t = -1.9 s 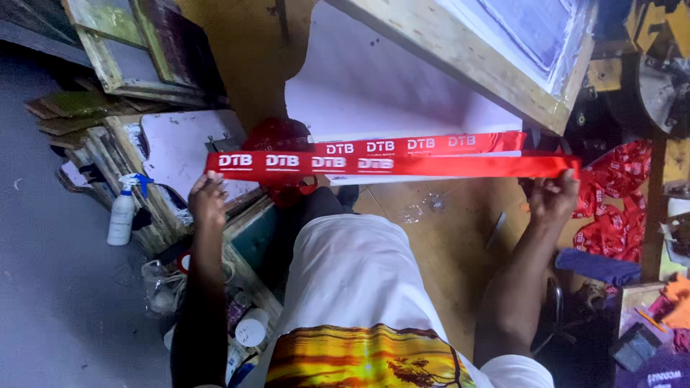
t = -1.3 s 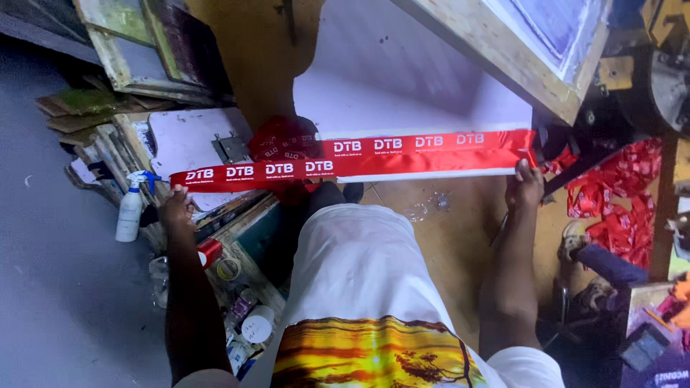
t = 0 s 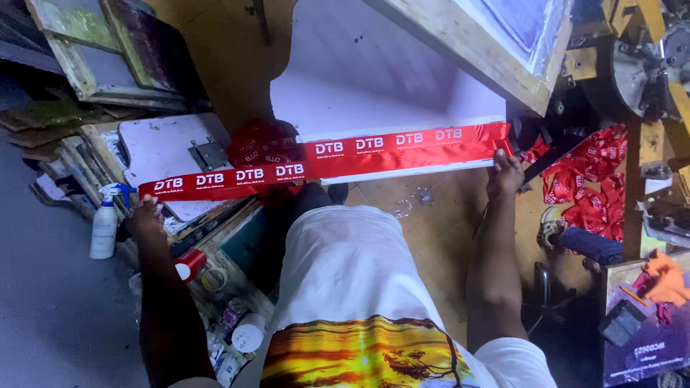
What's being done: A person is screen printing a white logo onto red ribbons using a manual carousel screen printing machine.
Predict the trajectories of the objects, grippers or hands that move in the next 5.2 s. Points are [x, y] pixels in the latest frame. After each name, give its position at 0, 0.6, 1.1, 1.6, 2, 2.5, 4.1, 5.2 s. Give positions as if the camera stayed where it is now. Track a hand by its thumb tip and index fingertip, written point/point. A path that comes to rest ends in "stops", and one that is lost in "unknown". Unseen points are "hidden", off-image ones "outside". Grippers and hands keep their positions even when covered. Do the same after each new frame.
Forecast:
red satin ribbon with white logos: [334, 168] [367, 162] [392, 153] [389, 156] [376, 164] stops
red satin ribbon with white logos: [390, 142] [390, 142] [390, 142] [390, 142] [386, 142] [402, 147] [279, 175] [293, 169]
left hand: [150, 190]/[143, 196] [318, 176]/[303, 163] [295, 172]/[290, 163] [282, 130]/[300, 145] [299, 149]/[299, 152] [312, 161]/[308, 166] [42, 217]/[59, 199] [121, 211]/[124, 217]
right hand: [500, 148]/[508, 158] [387, 167]/[387, 158] [498, 147]/[506, 138] [509, 111]/[493, 119] [520, 129]/[512, 137] [521, 191]/[528, 169] [437, 142]/[431, 147] [433, 174]/[428, 169]

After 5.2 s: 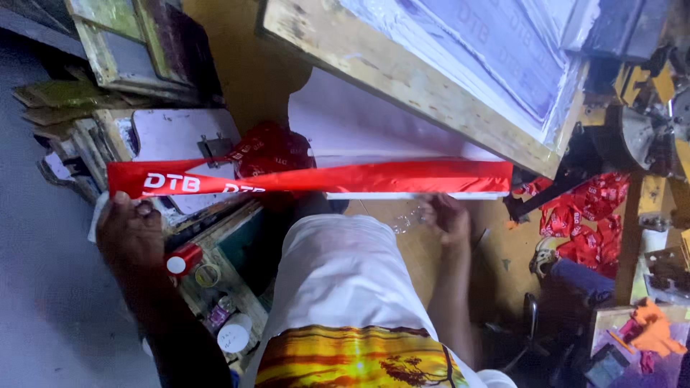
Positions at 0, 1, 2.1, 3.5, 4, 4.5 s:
red satin ribbon with white logos: [307, 179] [301, 189] [318, 182] [327, 167] [277, 206] [280, 197]
left hand: [137, 205]/[139, 211] [103, 215]/[112, 210] [102, 195]/[105, 193] [163, 187]/[156, 178] outside/[9, 241] [12, 233]/[23, 211]
right hand: [443, 198]/[438, 193] [464, 190]/[475, 189] [542, 203]/[536, 197] [493, 179]/[496, 176] [455, 186]/[471, 160] [460, 187]/[472, 172]

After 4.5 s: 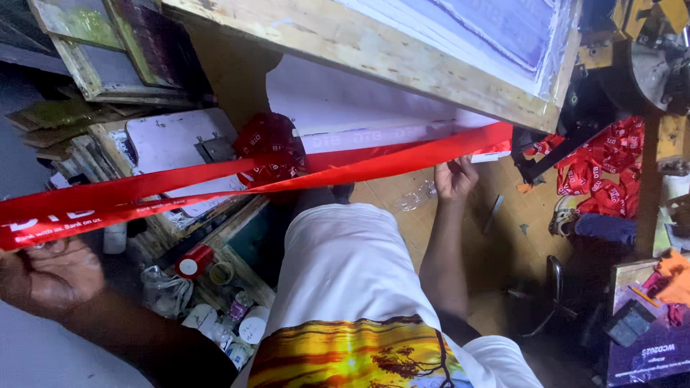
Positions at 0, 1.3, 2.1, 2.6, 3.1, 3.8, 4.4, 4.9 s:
red satin ribbon with white logos: [270, 188] [396, 161] [370, 146] [341, 146] [321, 148] [318, 148] [314, 148] [325, 147]
left hand: [8, 250]/[16, 229] [220, 145]/[222, 146] [180, 161]/[181, 163] [175, 177]/[174, 183] [146, 177]/[147, 182] [144, 176]/[144, 182] [146, 176]/[143, 183] [155, 172]/[159, 181]
right hand: [461, 156]/[472, 139] [560, 149]/[569, 158] [566, 144]/[550, 143] [518, 129]/[517, 133] [514, 128]/[517, 137] [516, 126]/[520, 139] [513, 125]/[515, 136] [511, 124]/[528, 144]

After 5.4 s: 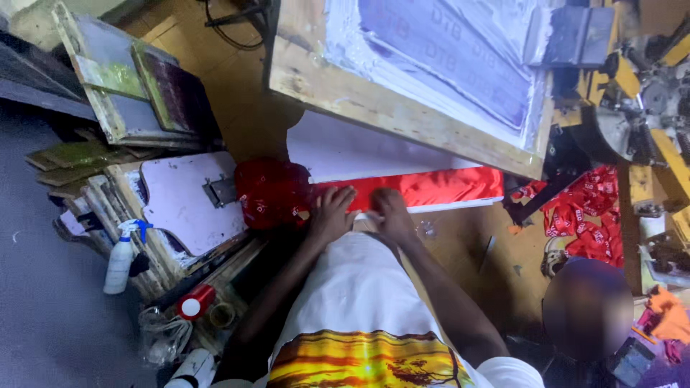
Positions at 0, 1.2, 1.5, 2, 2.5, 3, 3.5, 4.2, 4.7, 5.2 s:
wooden printing screen frame: [420, 54] [450, 22] [434, 119] [383, 159] [383, 150] [382, 140] [375, 133] stops
small grey squeegee: [569, 37] [569, 37] [569, 37] [477, 129] [459, 166] [438, 167] [295, 179] [389, 178] [391, 165] [398, 159]
left hand: [358, 211]/[355, 191] [252, 154]/[282, 150] [294, 170]/[282, 149] [286, 198]/[290, 204] [282, 153]/[287, 161] [287, 146]/[293, 160] [286, 143]/[295, 163] [286, 141]/[293, 162] stops
right hand: [366, 218]/[375, 192] [441, 178]/[444, 171] [439, 237]/[441, 224] [476, 115]/[489, 119] [460, 171]/[464, 164] [447, 181]/[453, 173] [320, 202]/[323, 186] [413, 205]/[417, 199] [397, 192]/[408, 189] [421, 186]/[430, 182]

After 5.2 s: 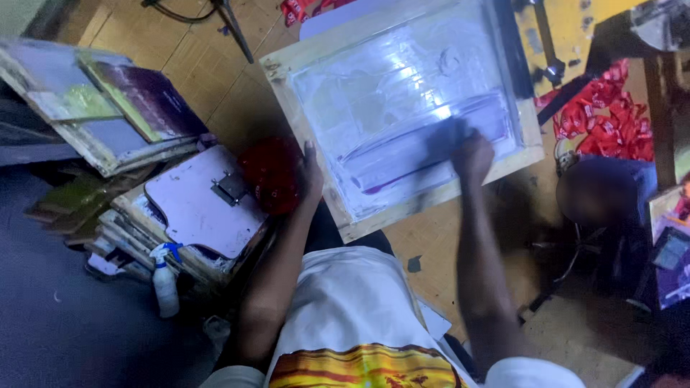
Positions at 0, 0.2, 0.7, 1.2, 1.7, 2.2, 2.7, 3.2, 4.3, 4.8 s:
red satin ribbon with white logos: [382, 163] [382, 163] [382, 163] [382, 163] [382, 163] [382, 163] [382, 163] [411, 154] [444, 149] [451, 158]
wooden printing screen frame: [401, 106] [401, 104] [401, 108] [403, 108] [419, 110] [534, 128] [677, 62] stops
small grey squeegee: [451, 134] [367, 166] [452, 123] [506, 75] outside outside outside outside hidden hidden
left hand: [308, 139]/[316, 151] [309, 138]/[314, 151] [308, 138]/[316, 147] [322, 177]/[317, 181] [343, 209]/[336, 215] [349, 193]/[349, 194] [346, 188]/[356, 198] [360, 192]/[357, 185] [388, 187]/[385, 187] [296, 228]/[297, 224]
right hand: [459, 144]/[466, 136] [383, 177]/[390, 162] [454, 129]/[462, 124] [507, 76]/[524, 61] [379, 262]/[377, 254] [464, 329]/[471, 315] [490, 277]/[498, 270] [529, 129]/[532, 132] [569, 114]/[567, 116] [646, 124]/[628, 109]

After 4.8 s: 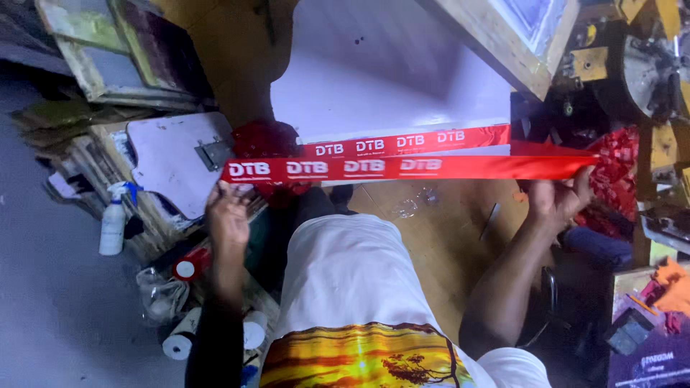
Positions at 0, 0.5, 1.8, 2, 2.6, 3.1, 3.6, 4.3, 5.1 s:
red satin ribbon with white logos: [410, 167] [356, 167] [340, 169] [340, 168] [341, 168] [341, 169] [344, 169] [337, 169] [394, 165]
left hand: [225, 182]/[229, 180] [172, 184]/[175, 181] [154, 190]/[151, 200] [155, 194]/[156, 202] [158, 196]/[155, 205] [152, 193]/[159, 192] [163, 191]/[172, 196] [160, 190]/[170, 197] [341, 190]/[339, 169]
right hand: [593, 170]/[582, 154] [533, 144]/[522, 160] [515, 147]/[518, 150] [516, 148]/[518, 150] [516, 148]/[520, 148] [519, 151]/[523, 151] [520, 145]/[522, 147] [513, 148]/[518, 153] [391, 189]/[393, 174]

